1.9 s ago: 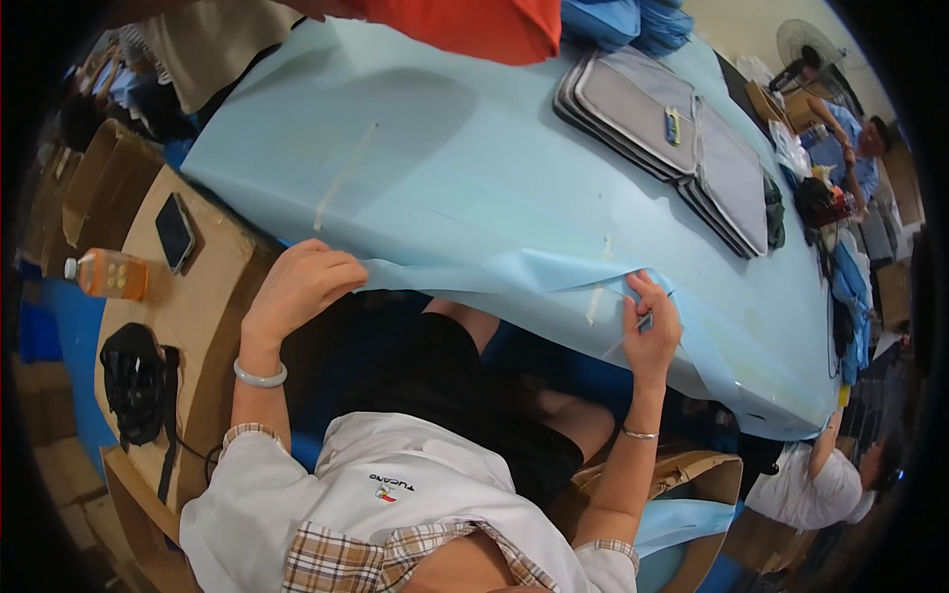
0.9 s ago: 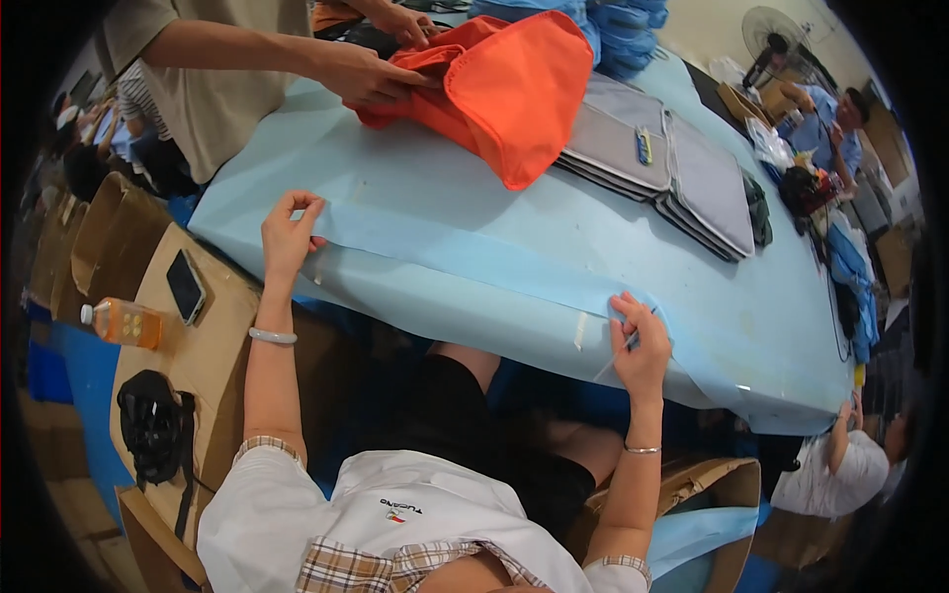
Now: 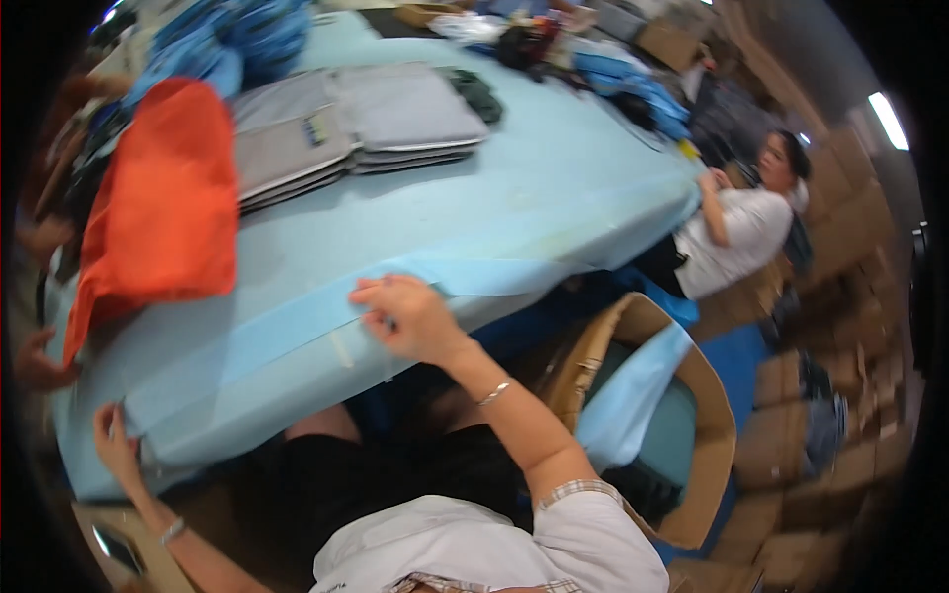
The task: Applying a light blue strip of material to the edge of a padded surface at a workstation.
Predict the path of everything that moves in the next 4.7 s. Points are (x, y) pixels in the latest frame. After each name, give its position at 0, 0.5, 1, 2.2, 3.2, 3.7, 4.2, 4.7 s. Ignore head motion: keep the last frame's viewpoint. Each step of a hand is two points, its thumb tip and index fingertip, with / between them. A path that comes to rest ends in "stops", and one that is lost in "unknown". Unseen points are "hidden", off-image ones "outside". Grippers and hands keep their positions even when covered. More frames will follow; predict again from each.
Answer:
light blue fabric strip: (415, 273) (435, 268) (441, 264) (442, 257) (433, 258) (370, 297) (394, 282) (405, 274)
thin blue-tipped pen refill: (390, 322) (396, 318) (392, 316) (370, 315) (387, 309) (438, 299) (459, 281) (443, 298)
left hand: (112, 409)/(110, 405) (100, 392)/(102, 389) (99, 390)/(100, 386) (82, 395)/(85, 392) (100, 402)/(100, 398) (125, 384)/(125, 386) (138, 364)/(137, 366) (137, 362)/(127, 353)
right hand: (372, 312)/(362, 299) (380, 302)/(376, 291) (379, 300)/(382, 294) (357, 306)/(366, 303) (373, 303)/(361, 287) (418, 289)/(405, 276) (439, 273)/(428, 258) (423, 283)/(412, 269)

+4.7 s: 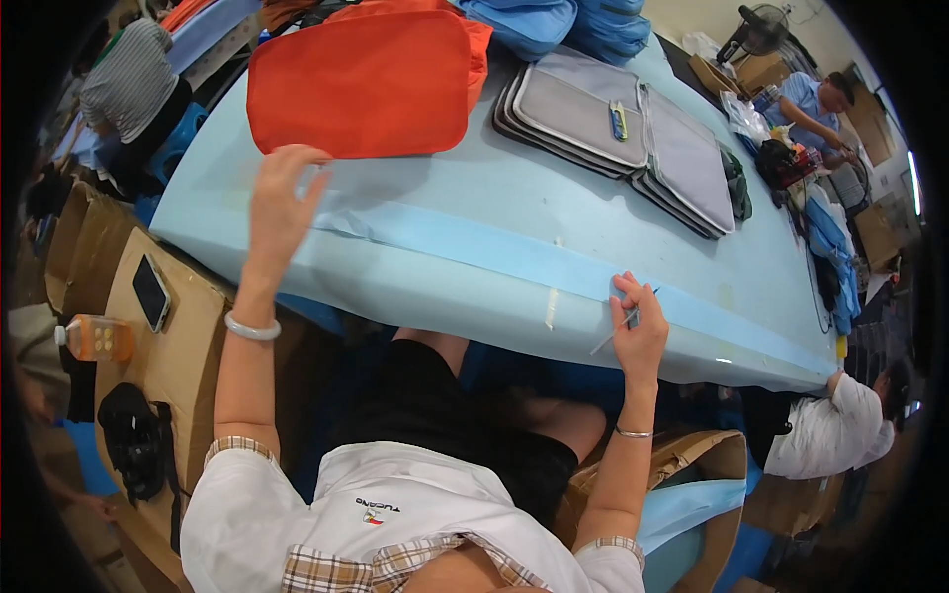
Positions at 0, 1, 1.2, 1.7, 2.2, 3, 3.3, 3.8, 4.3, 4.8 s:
light blue fabric strip: (611, 282) (658, 298) (657, 297) (662, 299) (662, 299) (661, 302) (675, 301) (645, 295) (648, 298) (667, 303)
thin blue-tipped pen refill: (626, 322) (601, 317) (605, 320) (606, 318) (605, 319) (606, 323) (624, 322) (624, 333) (624, 338) (640, 341)
left hand: (325, 175)/(322, 161) (524, 286)/(541, 258) unknown
right hand: (618, 299)/(620, 282) (597, 298)/(605, 285) (600, 302)/(607, 285) (601, 300)/(610, 282) (601, 300)/(612, 306) (602, 304)/(610, 298) (617, 305)/(622, 288) (618, 310)/(623, 291) (620, 313)/(624, 296) (633, 316)/(639, 299)

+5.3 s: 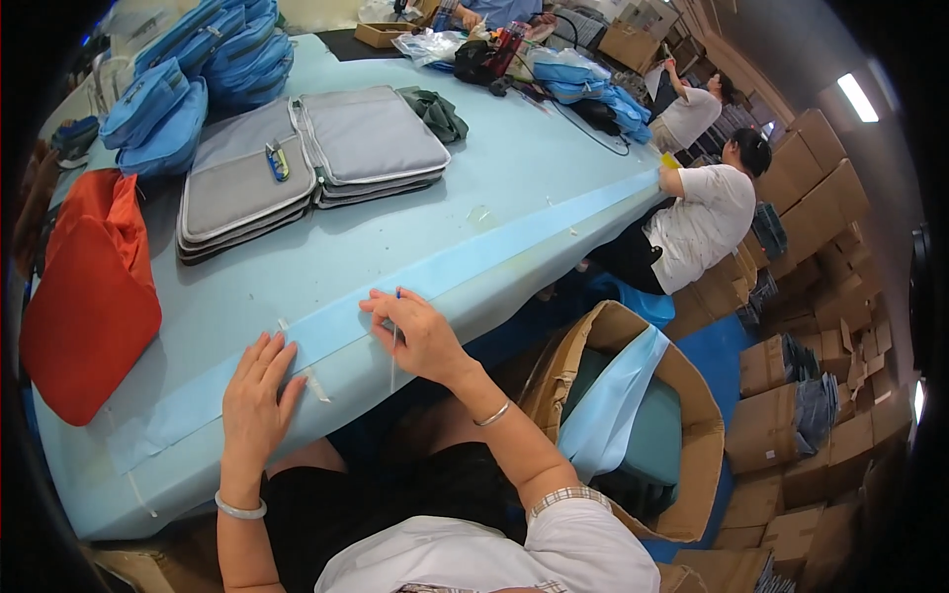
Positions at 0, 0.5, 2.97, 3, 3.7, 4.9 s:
light blue fabric strip: (420, 279) (377, 300) (383, 298) stops
thin blue-tipped pen refill: (423, 308) (424, 283) (327, 288) (327, 288) (319, 287) (322, 295)
right hand: (379, 325)/(372, 310) (384, 282)/(366, 277) (305, 306)/(311, 302) (304, 306)/(311, 302) (304, 308)/(311, 302) (310, 317)/(316, 311)

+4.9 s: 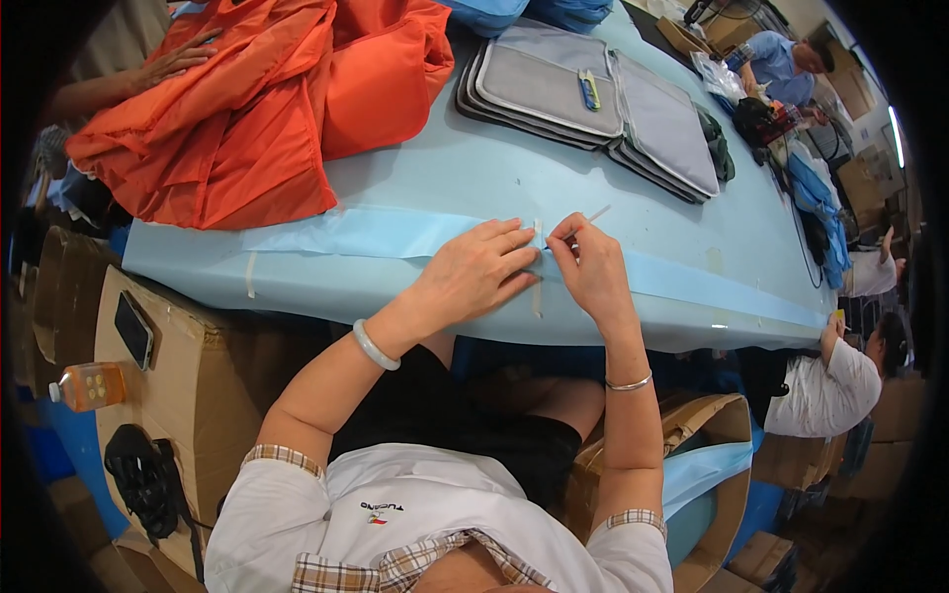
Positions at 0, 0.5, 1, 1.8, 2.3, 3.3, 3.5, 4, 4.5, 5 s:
light blue fabric strip: (638, 273) (640, 274) (640, 276) (641, 276) (640, 275) (640, 276) (640, 277) (664, 280) (649, 276) (622, 275)
thin blue-tipped pen refill: (577, 228) (574, 242) (571, 249) (586, 219) (584, 250) (578, 251) (587, 251) (618, 266) (775, 313) (765, 297)
right hand: (553, 238)/(561, 237) (553, 251)/(562, 250) (553, 260)/(562, 259) (556, 223)/(565, 224) (556, 255)/(564, 256) (554, 261)/(563, 260) (556, 258)/(564, 258) (589, 260)/(595, 260) (774, 304)/(773, 306) (764, 290)/(762, 291)

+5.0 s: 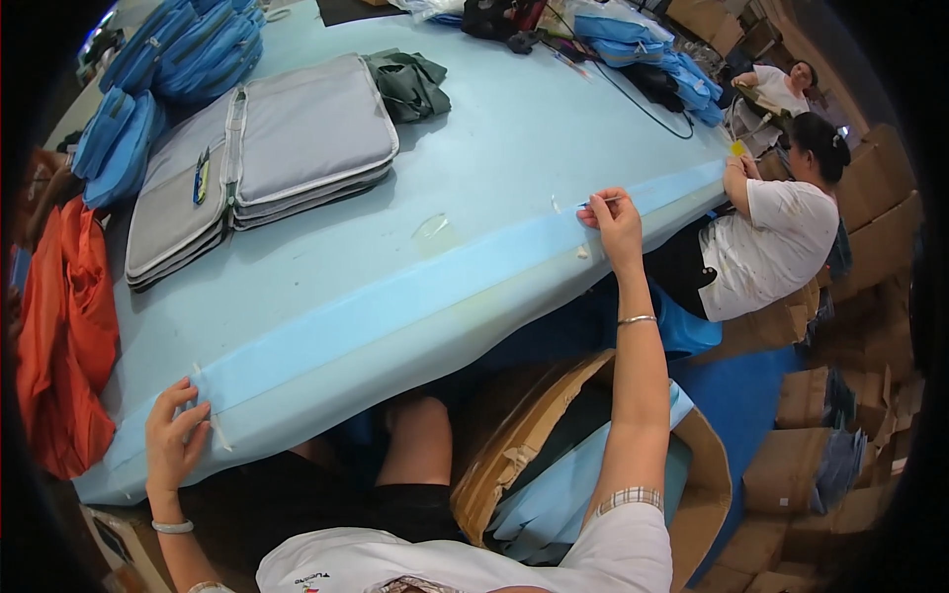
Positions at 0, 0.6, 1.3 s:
left hand: (201, 426)/(201, 410) (546, 242)/(558, 227) (549, 245)/(556, 230)
right hand: (593, 195)/(593, 197) (589, 193)/(589, 196) (572, 201)/(576, 204)

